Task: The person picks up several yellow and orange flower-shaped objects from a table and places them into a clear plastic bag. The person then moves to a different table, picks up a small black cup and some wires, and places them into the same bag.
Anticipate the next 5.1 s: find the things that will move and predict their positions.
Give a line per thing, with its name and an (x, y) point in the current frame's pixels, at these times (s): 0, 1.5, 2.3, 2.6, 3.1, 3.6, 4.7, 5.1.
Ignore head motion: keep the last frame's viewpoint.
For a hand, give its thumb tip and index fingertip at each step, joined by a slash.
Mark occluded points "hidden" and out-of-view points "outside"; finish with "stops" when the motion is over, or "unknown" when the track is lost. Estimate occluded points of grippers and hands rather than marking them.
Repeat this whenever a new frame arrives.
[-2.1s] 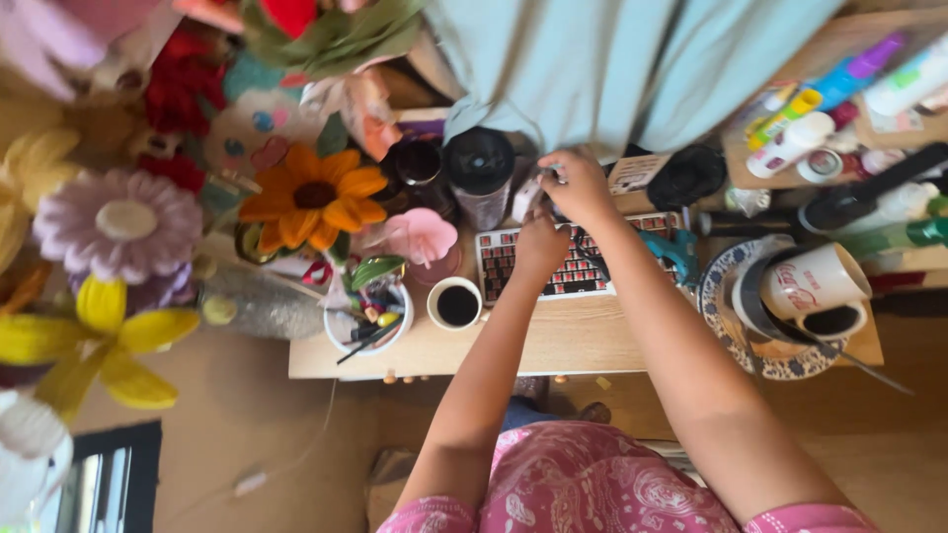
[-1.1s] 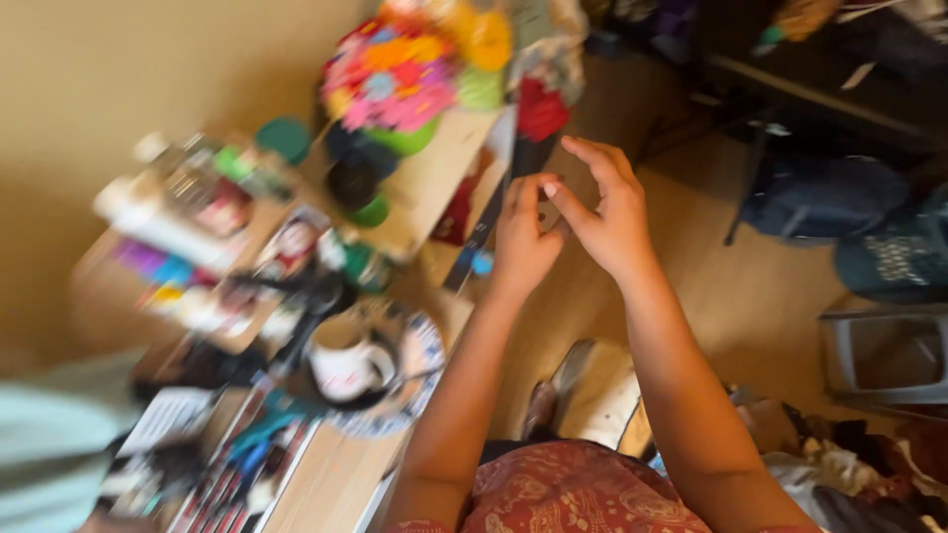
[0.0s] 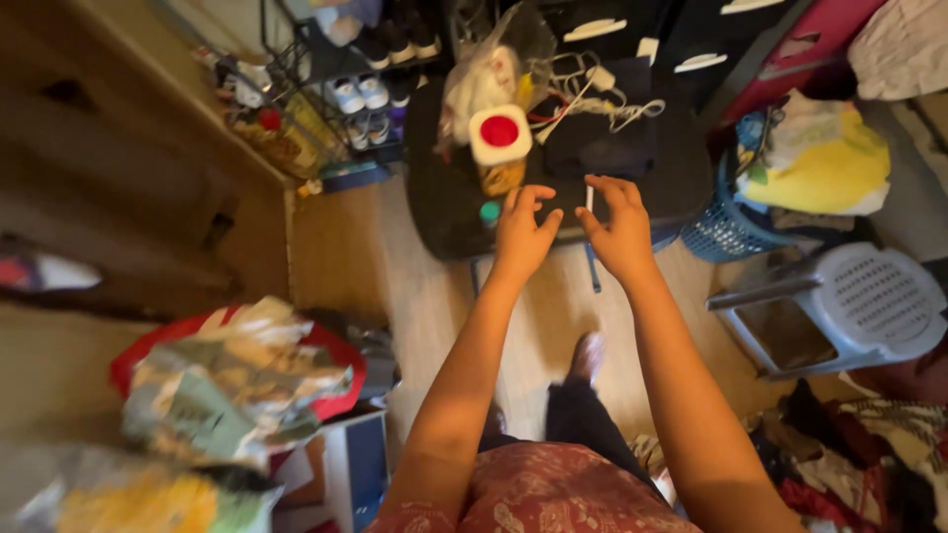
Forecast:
small flat white box: (590, 197) (659, 56) stops
bunch of white cables: (595, 98) (604, 36) (686, 94) (622, 155) (570, 231) (539, 212) (624, 181) (616, 187)
left hand: (559, 213)/(549, 193) (575, 17)/(574, 27) (623, 118)/(639, 123) (551, 164)/(559, 129) (504, 210)/(486, 195) (498, 227)/(497, 183) (603, 160)/(579, 165) (602, 154)/(602, 172)
right hand: (580, 212)/(589, 177) (600, 51)/(600, 46) (638, 67)/(634, 48) (587, 204)/(573, 204) (587, 219)/(578, 221) (573, 228)/(565, 226) (601, 135)/(601, 121) (592, 146)/(584, 161)

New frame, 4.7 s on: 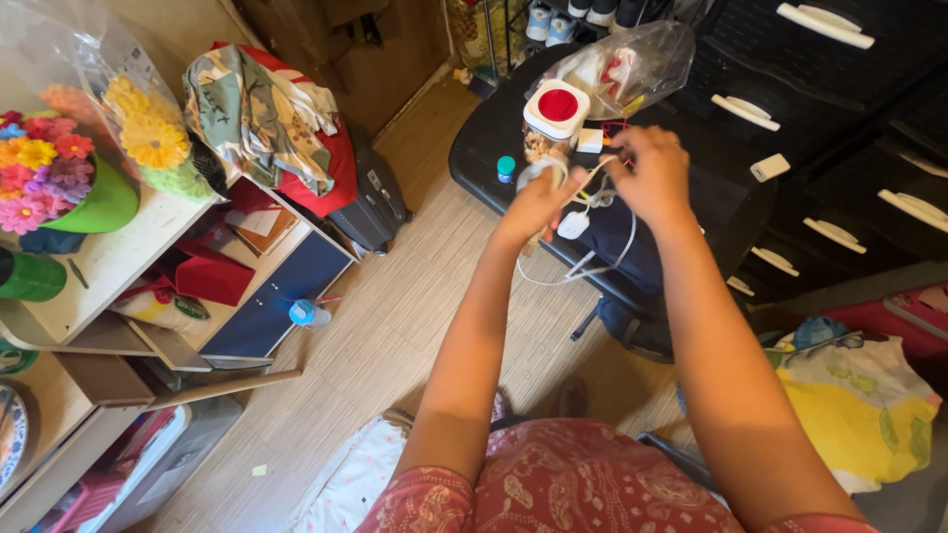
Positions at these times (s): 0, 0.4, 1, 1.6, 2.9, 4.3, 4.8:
bunch of white cables: (570, 200) (577, 212) (556, 237) (540, 160) (349, 275) (185, 368) (234, 352)
left hand: (582, 177)/(572, 171) (593, 176)/(587, 195) (553, 188)/(551, 205) (549, 180)/(555, 175) (276, 269)/(309, 247) (210, 345)/(180, 343) (222, 363)/(247, 350)
right hand: (606, 159)/(615, 147) (608, 173)/(601, 187) (586, 216)/(579, 229) (617, 110)/(598, 117) (373, 224)/(367, 229) (276, 352)/(271, 353) (226, 294)/(219, 292)

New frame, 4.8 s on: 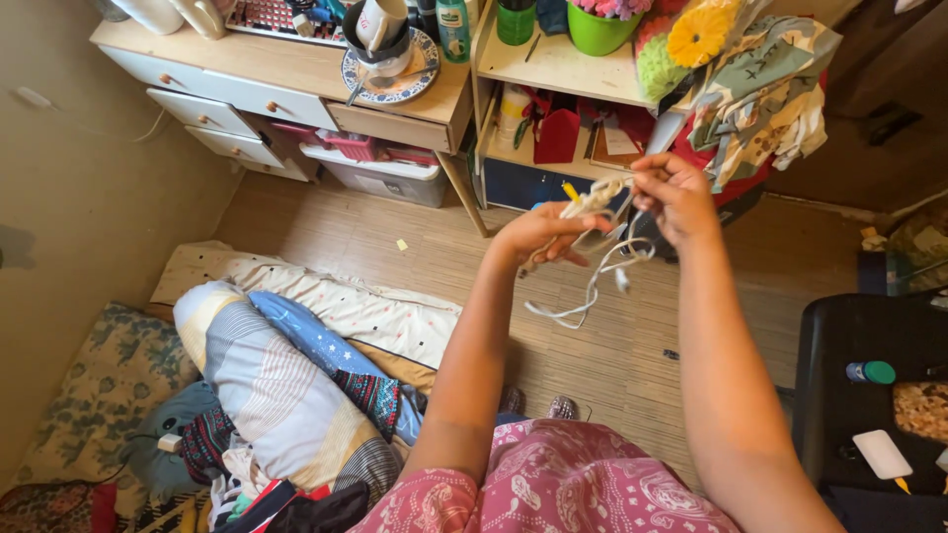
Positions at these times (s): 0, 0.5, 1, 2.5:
bunch of white cables: (590, 210) (519, 142) (570, 171) (492, 139)
left hand: (592, 213)/(599, 222) (565, 142)/(562, 137) (558, 152)/(590, 150) (534, 141)/(531, 148)
right hand: (640, 178)/(636, 170) (563, 230)/(555, 228) (584, 193)/(578, 199) (534, 223)/(527, 212)

